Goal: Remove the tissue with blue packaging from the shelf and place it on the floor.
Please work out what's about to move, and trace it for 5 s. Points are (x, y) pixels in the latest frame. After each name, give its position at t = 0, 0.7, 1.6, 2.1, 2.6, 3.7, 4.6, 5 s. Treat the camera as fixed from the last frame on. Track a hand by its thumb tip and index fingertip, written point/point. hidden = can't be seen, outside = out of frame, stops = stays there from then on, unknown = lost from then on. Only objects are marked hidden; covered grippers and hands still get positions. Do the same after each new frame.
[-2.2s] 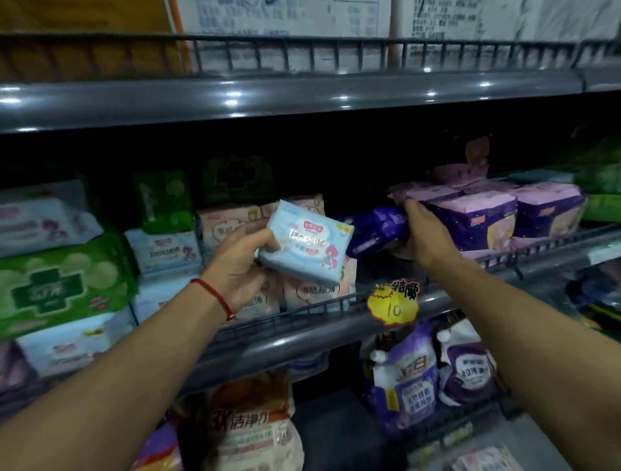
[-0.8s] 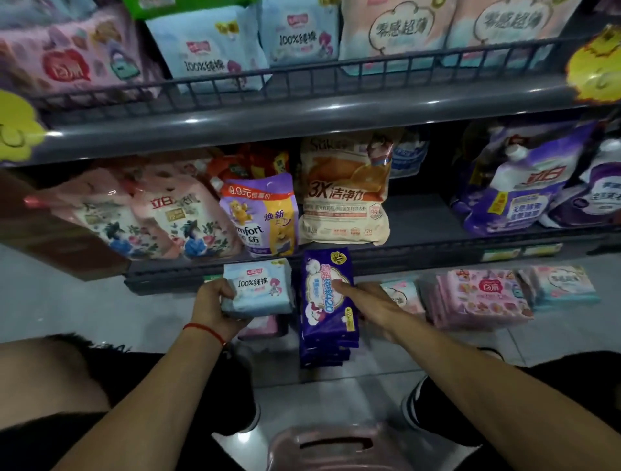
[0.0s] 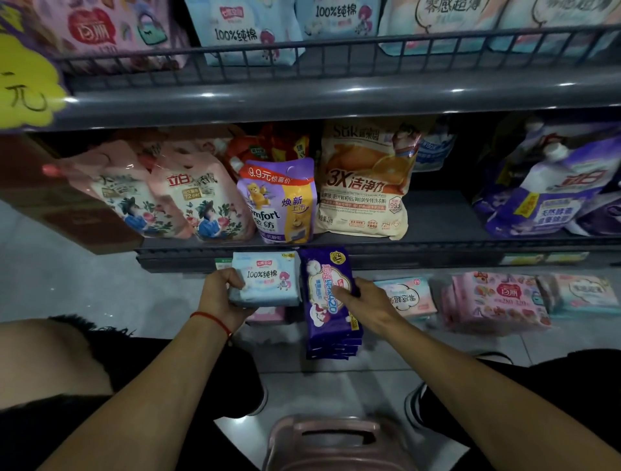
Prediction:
light blue tissue pack: (266, 278) (312, 259) (323, 251) (208, 306) (208, 312) hidden (198, 311) (198, 311)
small pink and teal tissue pack: (439, 17) (439, 17) (439, 17) hidden hidden outside outside (241, 223)
small pink and teal tissue pack: (553, 16) (553, 16) (553, 16) hidden hidden outside outside (330, 176)
left hand: (243, 288)/(257, 268) (288, 267)/(303, 243) (299, 244)/(296, 247) (186, 293)/(179, 308) (179, 308)/(173, 323) outside outside (221, 234)/(208, 216)
right hand: (333, 285)/(338, 287) (346, 242)/(337, 242) (343, 246)/(345, 245) (286, 254)/(280, 250) (284, 273)/(272, 265) outside outside (316, 168)/(341, 140)

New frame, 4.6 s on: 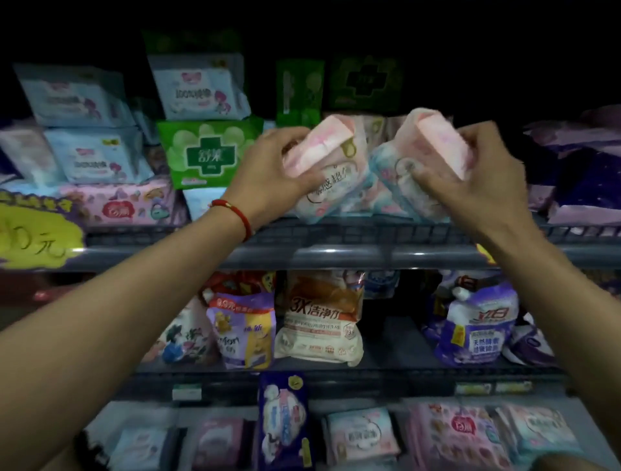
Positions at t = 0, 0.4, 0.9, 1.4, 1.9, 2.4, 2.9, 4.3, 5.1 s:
small pink and teal tissue pack: (328, 170) (189, 359) (273, 381) (396, 405) (432, 428) (502, 440) (563, 429) outside outside
small pink and teal tissue pack: (422, 165) (257, 325) (333, 352) (513, 392) (586, 435) outside outside outside outside
left hand: (325, 177)/(313, 136) (173, 368)/(168, 349) (265, 378)/(262, 358) (396, 397)/(385, 383) (433, 430)/(424, 403) (497, 434)/(497, 419) (559, 412)/(553, 402) outside outside
right hand: (416, 165)/(453, 141) (259, 314)/(283, 289) (335, 348)/(336, 335) (501, 384)/(504, 377) (571, 429)/(574, 424) outside outside outside outside

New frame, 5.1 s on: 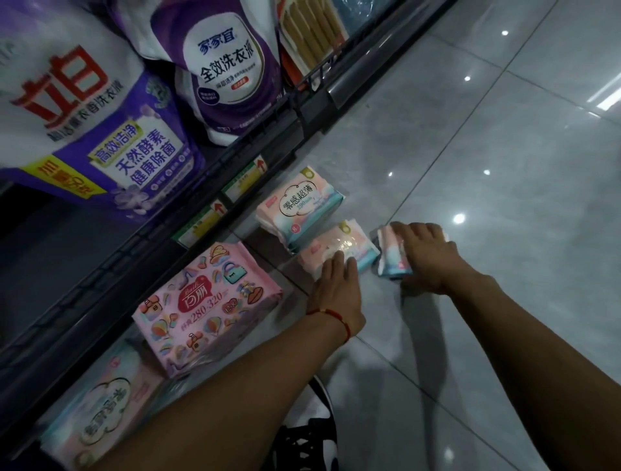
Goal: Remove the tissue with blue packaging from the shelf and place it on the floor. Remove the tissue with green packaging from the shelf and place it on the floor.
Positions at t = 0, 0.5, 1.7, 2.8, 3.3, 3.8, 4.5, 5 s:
small pink and teal tissue pack: (339, 250) (315, 265) stops
small pink and teal tissue pack: (400, 251) (335, 240) hidden hidden (344, 233) stops
long pink and teal tissue pack: hidden hidden hidden hidden hidden hidden (143, 419) outside
left hand: (351, 307)/(349, 253) (315, 305)/(325, 289) unknown
right hand: (392, 283)/(396, 221) (346, 256)/(329, 206) unknown

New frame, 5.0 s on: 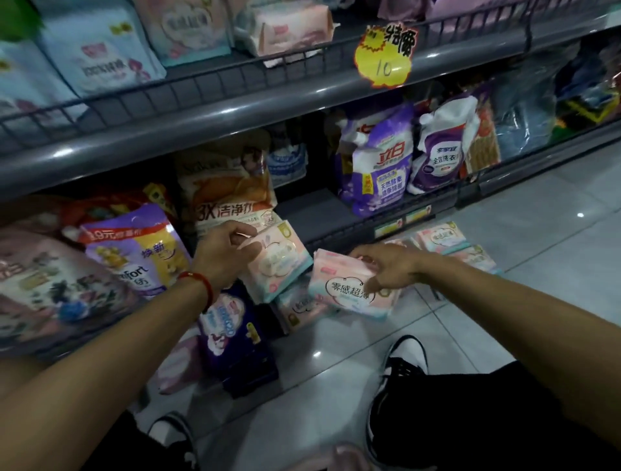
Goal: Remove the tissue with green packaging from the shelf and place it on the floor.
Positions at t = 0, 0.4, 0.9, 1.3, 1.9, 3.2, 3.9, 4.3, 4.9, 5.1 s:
small pink and teal tissue pack: (275, 260) (246, 259) (250, 261) (301, 279) (325, 352) (495, 350) stops
long pink and teal tissue pack: (351, 285) (313, 298) (300, 296) (304, 294) (309, 291) (307, 292) (322, 329) (404, 333) (497, 303) (494, 297)
long pink and teal tissue pack: (301, 307) (301, 307) (301, 307) (301, 307) (301, 307) (309, 312) (323, 348) (375, 337) (452, 321) (478, 316)
left hand: (257, 242)/(257, 233) (219, 246)/(216, 237) (222, 246)/(219, 238) (272, 267)/(271, 258) (322, 361)/(314, 359) (299, 287)/(298, 309) (322, 326)/(332, 342) (406, 331)/(389, 341) (503, 299)/(474, 305) (476, 293)/(461, 302)
right hand: (368, 292)/(352, 263) (318, 283)/(305, 278) (306, 284)/(301, 267) (309, 250)/(307, 263) (336, 342)/(340, 333) (316, 290)/(323, 299) (334, 323)/(338, 329) (427, 333)/(420, 335) (520, 302)/(511, 308) (535, 285)/(520, 294)

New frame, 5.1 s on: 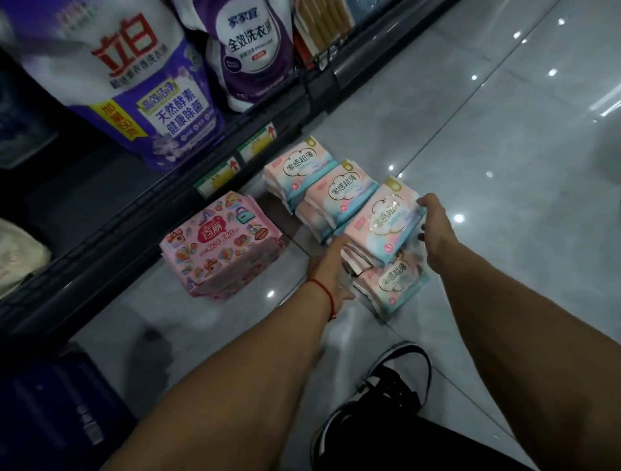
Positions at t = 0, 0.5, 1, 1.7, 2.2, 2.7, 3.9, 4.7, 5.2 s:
long pink and teal tissue pack: (364, 256) (348, 254) stops
small pink and teal tissue pack: hidden hidden hidden hidden hidden outside (324, 167) stops
left hand: (351, 235)/(343, 247) (61, 254)/(67, 234) unknown
right hand: (417, 201)/(403, 216) (240, 125)/(255, 154) unknown

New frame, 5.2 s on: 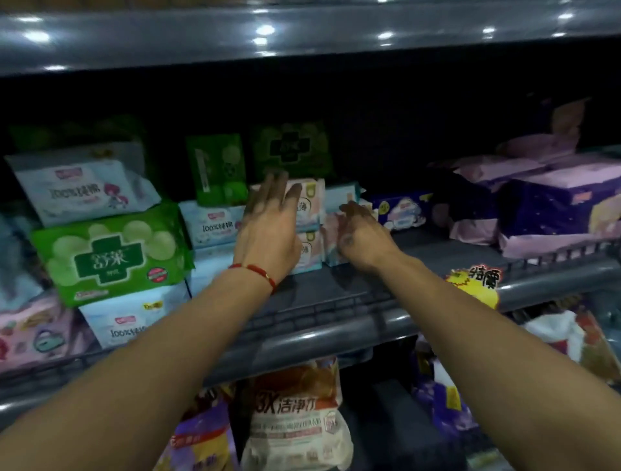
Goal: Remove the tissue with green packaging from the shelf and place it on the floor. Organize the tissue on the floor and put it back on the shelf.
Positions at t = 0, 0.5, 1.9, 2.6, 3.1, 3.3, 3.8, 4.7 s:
small pink and teal tissue pack: (299, 202) (299, 211) outside outside outside hidden hidden hidden
small pink and teal tissue pack: (342, 238) (348, 238) outside outside outside outside hidden hidden
left hand: (285, 235)/(290, 186) (285, 230)/(285, 189) outside outside outside (550, 412)/(567, 415) (317, 281)/(321, 258) (340, 269)/(340, 251)
right hand: (343, 241)/(344, 205) (364, 248)/(358, 216) outside outside outside outside (369, 281)/(369, 259) (408, 226)/(408, 191)

